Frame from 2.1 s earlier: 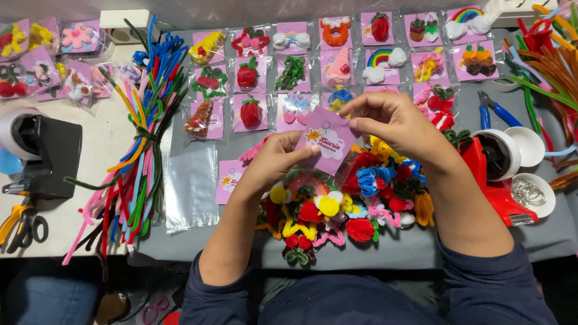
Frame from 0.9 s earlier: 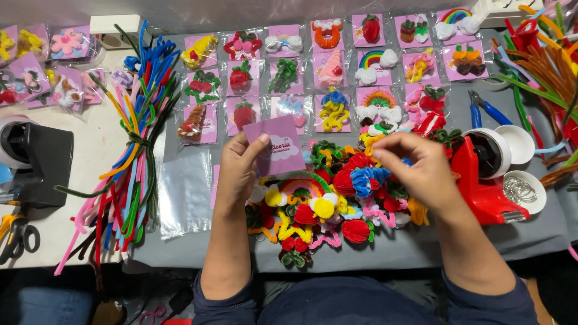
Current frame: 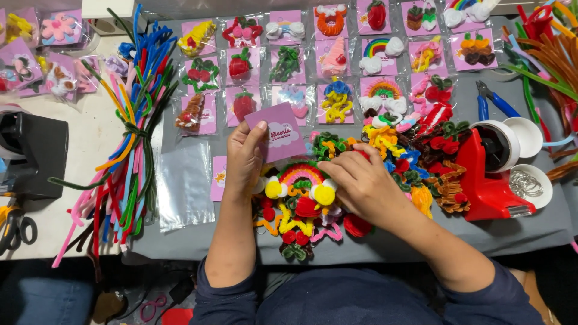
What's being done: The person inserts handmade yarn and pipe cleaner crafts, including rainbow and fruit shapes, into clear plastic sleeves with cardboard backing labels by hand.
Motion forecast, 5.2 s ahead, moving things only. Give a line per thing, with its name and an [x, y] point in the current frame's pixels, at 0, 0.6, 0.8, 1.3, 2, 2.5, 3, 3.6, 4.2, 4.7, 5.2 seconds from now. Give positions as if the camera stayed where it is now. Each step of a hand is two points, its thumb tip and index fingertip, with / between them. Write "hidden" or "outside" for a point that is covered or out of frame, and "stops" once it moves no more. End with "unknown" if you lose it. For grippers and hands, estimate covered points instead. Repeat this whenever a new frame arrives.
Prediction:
pink backing card in clear sleeve: [275, 133] [261, 127] [255, 125] [255, 124] [261, 127] [261, 127] [260, 127] [243, 123] [240, 122] [240, 122] [194, 116]
red cherry craft with dark green leaves: [295, 244] [295, 244] [295, 244] [295, 244] [301, 227] [341, 191] [451, 132] [449, 151] [437, 137] stops
left hand: [263, 122]/[267, 119] [243, 121]/[246, 121] [237, 122]/[240, 120] [240, 117]/[244, 116] [246, 119]/[245, 121] [245, 120]/[248, 119] [245, 119]/[244, 122] [228, 117]/[225, 123] [222, 117]/[223, 117] [224, 116]/[221, 118] [176, 120]/[174, 109]
right hand: [333, 180]/[320, 167] [361, 212]/[354, 210] [349, 212]/[346, 212] [300, 249]/[304, 243] [314, 236]/[312, 228] [352, 192]/[353, 186] [460, 141]/[469, 139] [458, 158]/[469, 158] [383, 205]/[383, 201] [299, 260]/[303, 242] [324, 234]/[323, 227]

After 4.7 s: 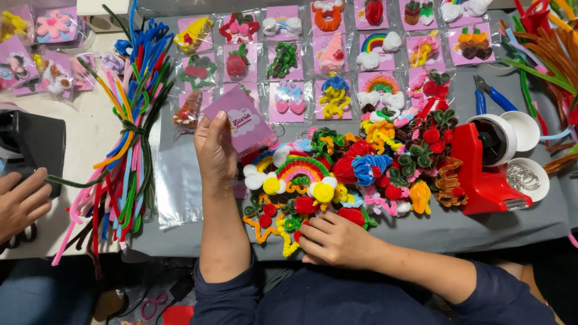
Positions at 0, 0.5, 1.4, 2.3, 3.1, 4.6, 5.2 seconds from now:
pink backing card in clear sleeve: [238, 121] [193, 115] [206, 113] [212, 115] [225, 116] [286, 167] [293, 178]
red, yellow, green and blue rainbow with white clouds: [294, 152] [294, 152] [294, 152] [298, 160] [353, 112] [371, 79] [376, 132]
green, pink and orange rainbow with yellow flowers: [302, 169] [302, 169] [300, 168] [280, 192] stops
left hand: [223, 114]/[220, 117] [174, 119]/[172, 108] [186, 113]/[187, 108] [194, 112]/[197, 112] [208, 112]/[209, 115] [284, 153]/[267, 162] [294, 163]/[284, 174]
right hand: [299, 257]/[302, 240] [324, 232]/[322, 224] [324, 182]/[319, 176] [307, 160]/[305, 146] [353, 107]/[351, 117] [395, 86]/[377, 62] [391, 129]/[370, 122]

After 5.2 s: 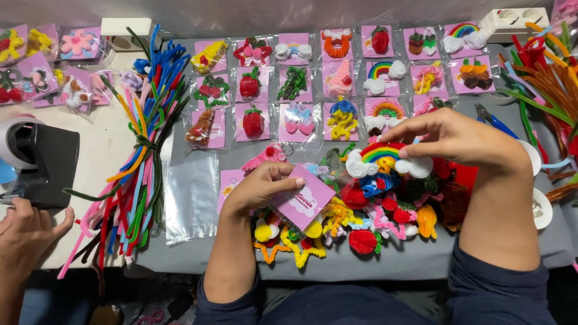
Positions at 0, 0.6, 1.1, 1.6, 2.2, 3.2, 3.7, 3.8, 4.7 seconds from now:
pink backing card in clear sleeve: [303, 197] [305, 207] [298, 201] [238, 141] [229, 136] [223, 135] [224, 135] [225, 135] [231, 135]
red, yellow, green and blue rainbow with white clouds: [385, 155] [365, 171] [360, 156] [385, 119] [321, 154] [309, 156] stops
blue, yellow and brown rainbow with white clouds: [278, 180] [278, 180] [278, 180] [278, 180] [278, 180] [324, 133] [276, 173] stops
left hand: [304, 183]/[294, 192] [311, 191]/[281, 183] [295, 186]/[298, 186] [215, 135]/[218, 130] [208, 131]/[210, 124] [202, 130]/[203, 123] [204, 128]/[205, 123] [204, 129]/[204, 124] [212, 126]/[213, 120]
right hand: [400, 154]/[378, 145] [380, 172]/[362, 159] [380, 159]/[367, 141] [404, 129]/[403, 107] [324, 161]/[320, 155] [334, 128]/[318, 114] [287, 164]/[275, 164] [301, 156]/[291, 153] [354, 149]/[347, 147]

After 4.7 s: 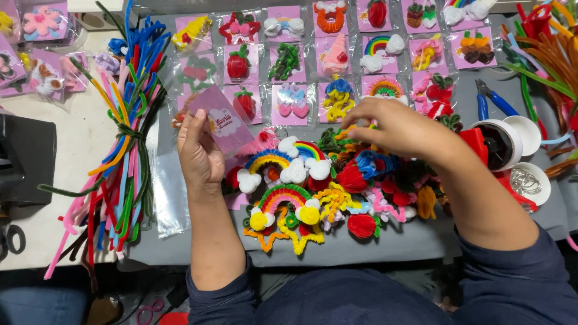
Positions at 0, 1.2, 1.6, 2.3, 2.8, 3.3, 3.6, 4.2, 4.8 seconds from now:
pink backing card in clear sleeve: [221, 121] [213, 121] [229, 130] [287, 154] [288, 144] [295, 102] [307, 101] [298, 105] [286, 113]
blue, yellow and brown rainbow with white clouds: [268, 162] [271, 170] [299, 135] [312, 127] [312, 105] [367, 94] [355, 89] [337, 91] [343, 86]
left hand: [200, 112]/[200, 105] [191, 115]/[192, 109] [207, 119]/[207, 112] [278, 139]/[281, 135] [273, 132]/[276, 126] [276, 104]/[301, 89] [333, 98]/[337, 100] [323, 97]/[325, 98] [311, 101]/[314, 104]
right hand: [353, 132]/[345, 130] [282, 175]/[276, 156] [315, 138]/[304, 136] [312, 119]/[311, 124] [317, 115]/[313, 113] [361, 97]/[354, 98] [345, 97]/[336, 99] [334, 101]/[325, 101] [351, 79]/[346, 67]

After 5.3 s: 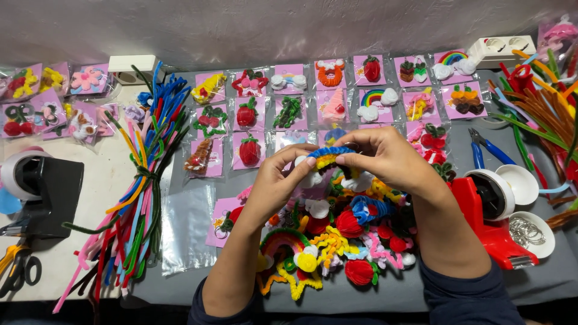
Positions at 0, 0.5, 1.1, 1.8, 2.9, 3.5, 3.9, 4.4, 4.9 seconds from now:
pink backing card in clear sleeve: [294, 187] [304, 211] [304, 210] [321, 216] [321, 205] [317, 214] [316, 211] [318, 214] [321, 216]
blue, yellow and brown rainbow with white clouds: [330, 159] [391, 134] [382, 143] [345, 156] [327, 147] [328, 148] [324, 149] [321, 151] [313, 161]
left hand: [314, 159]/[319, 162] [303, 186]/[300, 137] [303, 184]/[303, 139] [320, 183]/[328, 170] [317, 176]/[320, 161] [319, 185]/[320, 170] [321, 182]/[320, 171] [319, 186]/[317, 178] [321, 182]/[321, 176]
right hand: [340, 163]/[329, 149] [400, 132]/[394, 120] [389, 140]/[381, 133] [343, 152]/[336, 143] [349, 141]/[345, 128] [347, 141]/[343, 129] [345, 145]/[343, 131] [337, 142]/[338, 130] [328, 150]/[326, 139]

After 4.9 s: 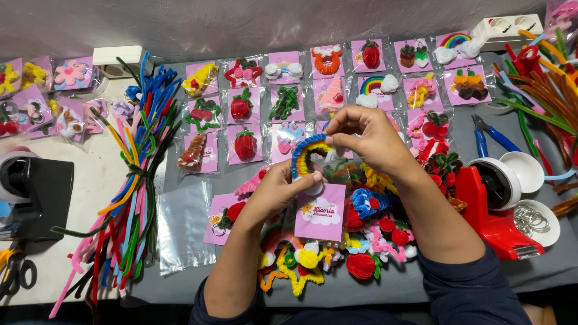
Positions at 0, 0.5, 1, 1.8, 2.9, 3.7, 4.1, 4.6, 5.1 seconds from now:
pink backing card in clear sleeve: [321, 210] [312, 212] [311, 211] [310, 212] [310, 211] [308, 212] [309, 206] stops
blue, yellow and brown rainbow with white clouds: [312, 153] [311, 153] [308, 153] [325, 153] [319, 150] [320, 151] [313, 156] [305, 157] [308, 164]
left hand: [320, 175]/[321, 169] [330, 184]/[332, 175] [329, 183]/[332, 175] [324, 192]/[328, 179] [318, 181]/[324, 175] [318, 187]/[321, 181] [317, 180]/[321, 174] [310, 170]/[312, 165] [316, 182]/[316, 162]
right hand: [327, 142]/[325, 131] [325, 141]/[326, 128] [321, 143]/[323, 130] [345, 148]/[331, 137] [336, 146]/[327, 132] [336, 139]/[330, 129] [330, 146]/[325, 136] [319, 149]/[319, 137] [325, 165]/[325, 158]

